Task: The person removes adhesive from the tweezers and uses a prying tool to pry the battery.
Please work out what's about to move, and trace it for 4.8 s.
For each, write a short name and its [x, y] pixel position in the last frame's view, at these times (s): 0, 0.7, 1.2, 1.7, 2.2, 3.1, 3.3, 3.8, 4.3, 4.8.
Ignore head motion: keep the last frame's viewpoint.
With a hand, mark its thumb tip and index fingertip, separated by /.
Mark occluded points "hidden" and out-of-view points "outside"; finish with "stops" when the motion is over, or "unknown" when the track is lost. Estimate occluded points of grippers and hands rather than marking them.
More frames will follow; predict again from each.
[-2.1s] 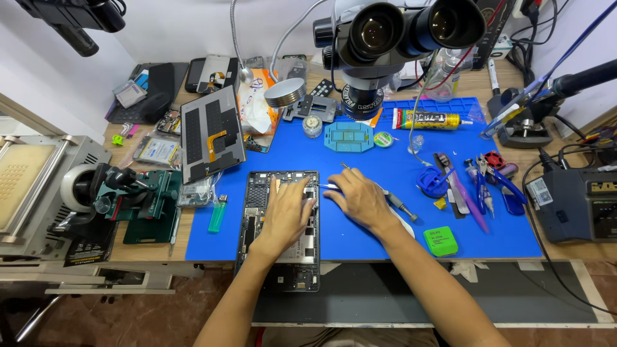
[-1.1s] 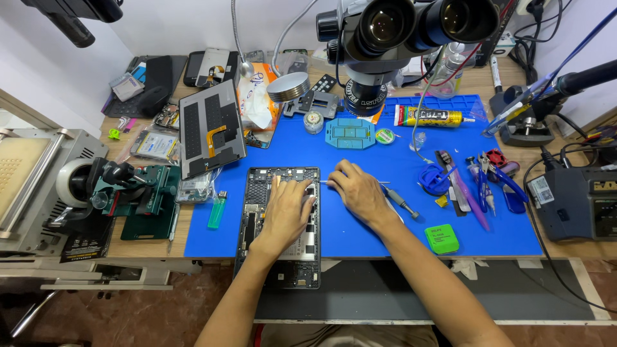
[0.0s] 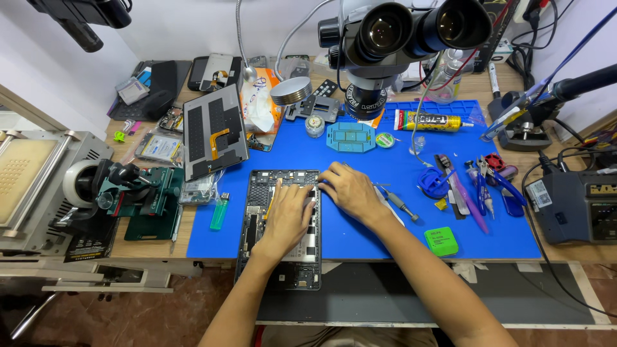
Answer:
metal tweezers: [351, 185] hidden hidden [344, 185] [385, 210] [447, 199] [445, 198] [425, 194] [419, 191] [407, 194]
left hand: [314, 201]/[312, 187] [315, 201]/[313, 188] [312, 200]/[311, 187] [322, 190]/[320, 169] [342, 204]/[351, 204] [388, 189]/[388, 187] [387, 191]/[386, 189] [385, 194]/[384, 190] [372, 191]/[370, 187] [367, 196]/[365, 193]
right hand: [320, 184]/[322, 181] [317, 182]/[325, 182] [328, 167]/[328, 168] [333, 181]/[323, 180] [368, 213]/[364, 210] [434, 192]/[430, 189] [431, 193]/[427, 190] [416, 193]/[415, 180] [413, 196]/[410, 181] [401, 199]/[404, 182]

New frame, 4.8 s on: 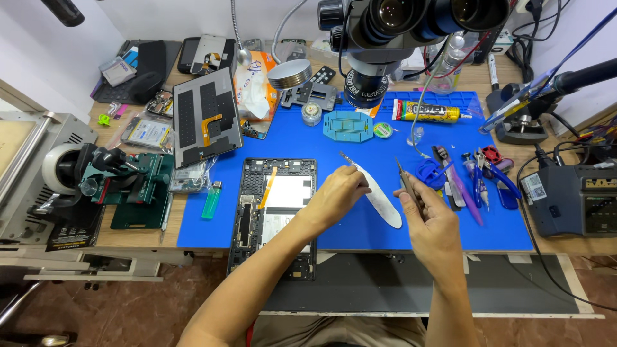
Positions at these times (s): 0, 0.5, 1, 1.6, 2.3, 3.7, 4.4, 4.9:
metal tweezers: [410, 188] [400, 190] [347, 202] [325, 198] hidden [338, 181] [341, 168] [338, 167]
left hand: [366, 189]/[364, 186] [354, 183]/[358, 183] [307, 191]/[312, 184] [306, 202]/[316, 183] stops
right hand: [404, 194]/[406, 176] [395, 198]/[397, 179] [347, 211]/[343, 193] [322, 202]/[320, 189] [321, 196]/[322, 182] [336, 181]/[337, 177] [333, 171]/[338, 166] [332, 166]/[337, 166]

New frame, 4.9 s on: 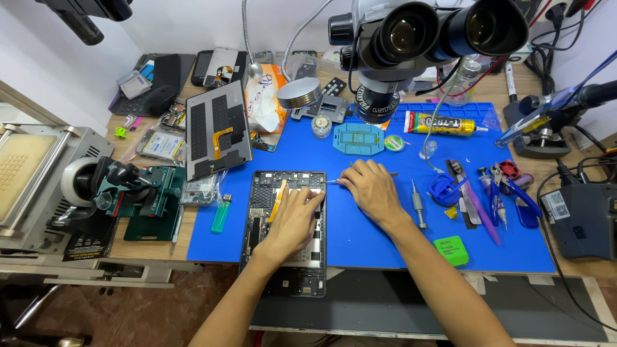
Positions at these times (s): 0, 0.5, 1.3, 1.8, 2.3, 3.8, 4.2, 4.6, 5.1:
metal tweezers: [345, 180] [349, 184] [351, 173] [364, 182] [409, 216] [400, 191] [403, 191] [405, 199] [405, 199]
left hand: [311, 216]/[323, 195] [311, 215]/[323, 194] [311, 215]/[322, 196] [334, 195]/[333, 189] [347, 226]/[348, 255] [370, 175]/[370, 173] [364, 170]/[369, 168] [374, 174]/[380, 168] [307, 218]/[312, 213]
right hand: [339, 179]/[345, 179] [335, 190]/[340, 180] [339, 170]/[341, 170] [339, 191]/[338, 188] [399, 216]/[402, 216] [394, 193]/[401, 186] [390, 195]/[391, 190] [368, 193]/[376, 156] [518, 221]/[530, 214]

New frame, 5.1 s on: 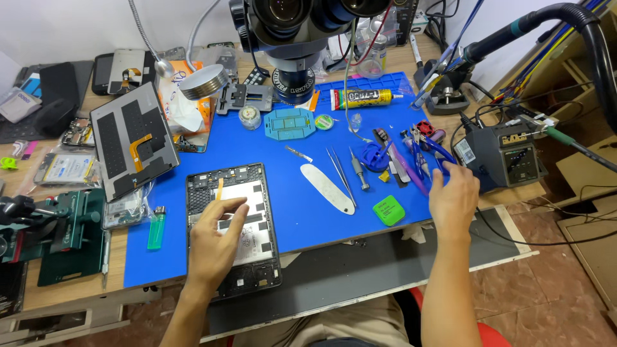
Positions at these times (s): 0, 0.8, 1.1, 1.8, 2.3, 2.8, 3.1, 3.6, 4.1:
opened tablet with exposed battery: [232, 231] [248, 228] [275, 224] [272, 220] [279, 223] [277, 225] [244, 229] [229, 227] [229, 227]
blue-handled prying tool: [445, 169] [437, 170] [362, 192] [373, 179] [372, 197] [360, 230] [322, 209] [341, 184] [374, 196]
green lighter: [156, 229] [156, 229] [156, 229] [156, 229] [156, 229] [156, 229] [147, 241] [148, 229] [148, 229]
left hand: [243, 209]/[249, 203] [233, 293]/[197, 274] [273, 297]/[251, 273] [265, 217]/[263, 202] [227, 188]/[229, 178] [226, 189]/[228, 183] [193, 202]/[187, 197] [281, 202]/[284, 188] [344, 211]/[330, 216]
right hand: [437, 171]/[446, 162] [449, 166]/[442, 154] [360, 193]/[359, 187] [366, 180]/[368, 168] [356, 202]/[356, 202] [354, 230]/[348, 230] [315, 210]/[313, 209] [342, 176]/[331, 180] [372, 192]/[365, 189]

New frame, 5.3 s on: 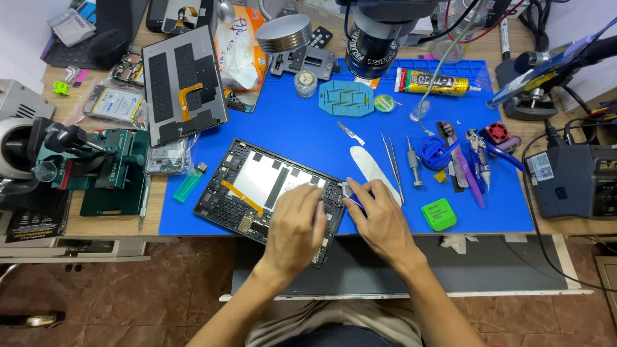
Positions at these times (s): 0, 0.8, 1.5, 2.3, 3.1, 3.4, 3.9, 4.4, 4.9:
opened tablet with exposed battery: [271, 200] [267, 197] [268, 200] [272, 202] [281, 210] [279, 220] [272, 243] [206, 212] [268, 238]
blue-handled prying tool: [353, 197] [344, 193] [341, 192] [351, 194] [358, 182] [350, 171] [343, 201] [335, 234] [401, 165]
left hand: [321, 202]/[325, 196] [314, 193]/[311, 183] [314, 195]/[311, 185] [294, 186]/[298, 179] [238, 235]/[215, 210] [226, 269]/[210, 242] [183, 261]/[210, 258] [110, 257]/[143, 245] [175, 250]/[196, 252]
right hand: [346, 200]/[348, 182] [338, 196]/[343, 181] [334, 194]/[339, 182] [343, 197]/[346, 179] [349, 184]/[352, 168] [340, 172]/[341, 160] [330, 171]/[324, 162] [336, 243]/[317, 228] [396, 150]/[376, 155]

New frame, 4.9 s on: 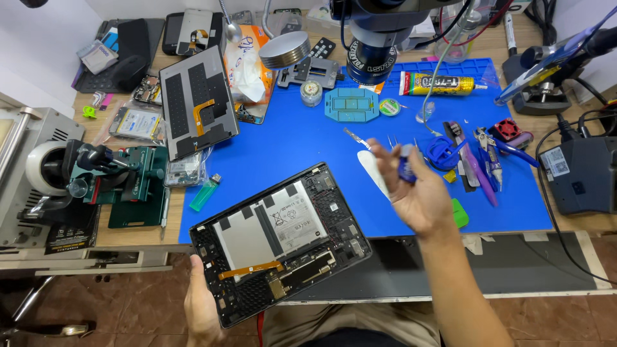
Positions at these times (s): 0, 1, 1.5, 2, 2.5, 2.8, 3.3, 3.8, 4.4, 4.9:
opened tablet with exposed battery: [281, 243] [320, 234] stops
blue-handled prying tool: [407, 167] [342, 159] [340, 157] [333, 163] [331, 166] [332, 164] [335, 163] [332, 163] [325, 172] [318, 182]
left hand: [194, 256]/[214, 257] [246, 255]/[277, 237] [248, 255]/[273, 243] [250, 254]/[279, 243] [247, 254]/[278, 238] [246, 255]/[277, 239] [250, 255]/[277, 252] [247, 256]/[277, 240] [247, 253]/[277, 237] [246, 254]/[278, 236]
right hand: [401, 153]/[382, 158] [339, 154]/[337, 153] [337, 151]/[337, 153] [326, 157]/[325, 160] [324, 160]/[323, 163] [327, 158]/[327, 160] [331, 156]/[330, 158] [328, 158]/[327, 160] [320, 165]/[322, 170] [312, 176]/[316, 181]

